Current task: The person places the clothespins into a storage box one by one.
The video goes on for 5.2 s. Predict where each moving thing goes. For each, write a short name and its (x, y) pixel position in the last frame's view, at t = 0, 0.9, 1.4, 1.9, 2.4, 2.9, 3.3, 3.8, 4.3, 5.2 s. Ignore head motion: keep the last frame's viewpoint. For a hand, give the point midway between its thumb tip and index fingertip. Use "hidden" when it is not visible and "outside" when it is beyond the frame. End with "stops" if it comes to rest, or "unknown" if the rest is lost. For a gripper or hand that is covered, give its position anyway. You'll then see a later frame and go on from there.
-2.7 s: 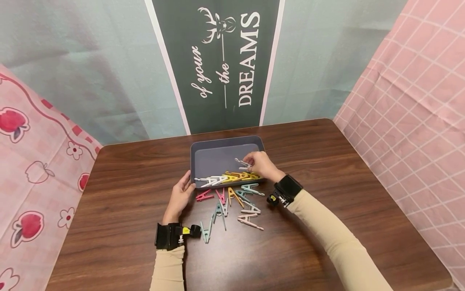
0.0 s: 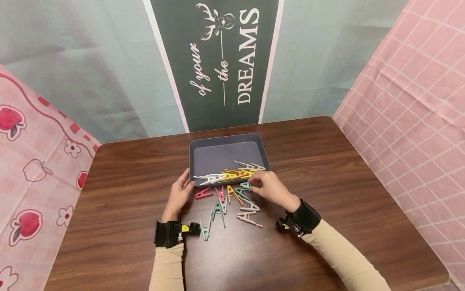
beige clothespin: (250, 207) (250, 207) (248, 207) (248, 207) (245, 206) (243, 205) (244, 204) (244, 200) (240, 190) (233, 171)
right hand: (254, 187) (251, 204) (251, 206) (253, 209) (250, 209) (248, 208) (250, 207) (248, 201) (245, 192) (239, 175)

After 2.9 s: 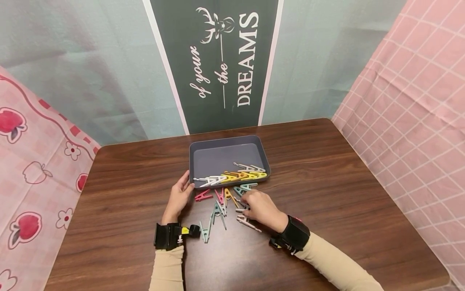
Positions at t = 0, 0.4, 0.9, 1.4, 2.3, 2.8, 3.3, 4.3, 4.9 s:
beige clothespin: (243, 207) (244, 206) (244, 201) (240, 192) (233, 172) (230, 169) (231, 165) hidden (233, 167)
right hand: (248, 210) (250, 208) (248, 203) (245, 194) (239, 176) (235, 171) (236, 167) unknown

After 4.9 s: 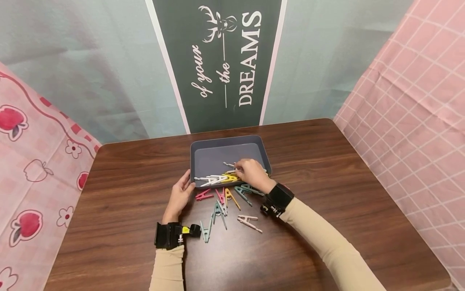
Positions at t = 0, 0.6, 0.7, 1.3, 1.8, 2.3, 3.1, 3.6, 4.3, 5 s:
dark teal clothespin: (219, 212) (219, 212) (219, 212) (219, 212) (219, 212) (216, 216) (215, 219) (217, 218) (218, 205) (217, 188)
right hand: (239, 170) (239, 186) (239, 189) (229, 206) (221, 212) (217, 213) (221, 217) (223, 214) (225, 205) (225, 188)

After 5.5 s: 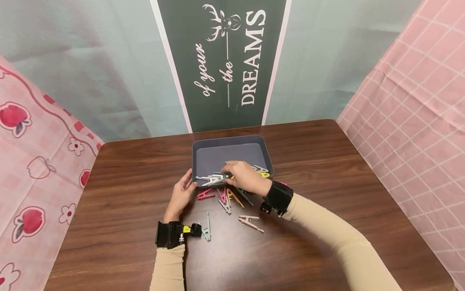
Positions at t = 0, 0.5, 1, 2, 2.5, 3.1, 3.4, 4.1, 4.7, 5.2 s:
dark teal clothespin: (222, 177) (222, 168) (224, 165) (224, 168) stops
right hand: (227, 178) (227, 170) (229, 166) (232, 166) (233, 166) (234, 170) (232, 173) (230, 189) (231, 206) (231, 211)

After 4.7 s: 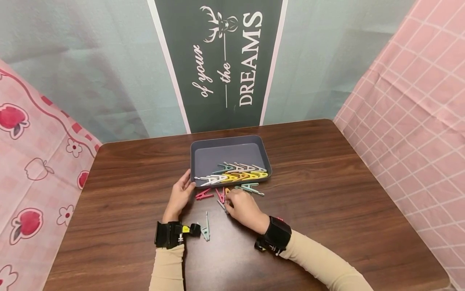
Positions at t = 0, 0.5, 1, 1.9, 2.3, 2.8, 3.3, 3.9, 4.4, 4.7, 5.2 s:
pale grey clothespin: (223, 205) (223, 204) (223, 204) (224, 203) (225, 202) (225, 196) (224, 185) (218, 174) (213, 170) stops
right hand: (230, 206) (230, 210) (230, 212) (233, 210) (233, 208) (234, 202) (233, 191) (226, 175) (220, 170) (216, 167) (217, 167)

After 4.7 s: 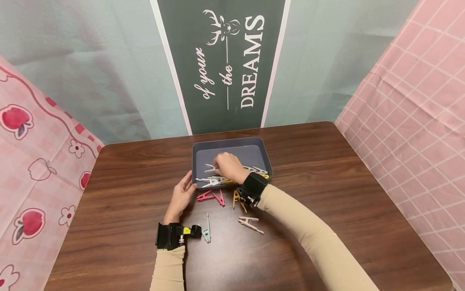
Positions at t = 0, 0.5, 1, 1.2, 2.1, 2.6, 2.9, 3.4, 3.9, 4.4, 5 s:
right hand: (218, 169) (219, 169) (220, 169) (220, 170) (220, 172) (213, 184) (213, 191) (212, 212) (208, 235) (207, 235) (215, 230)

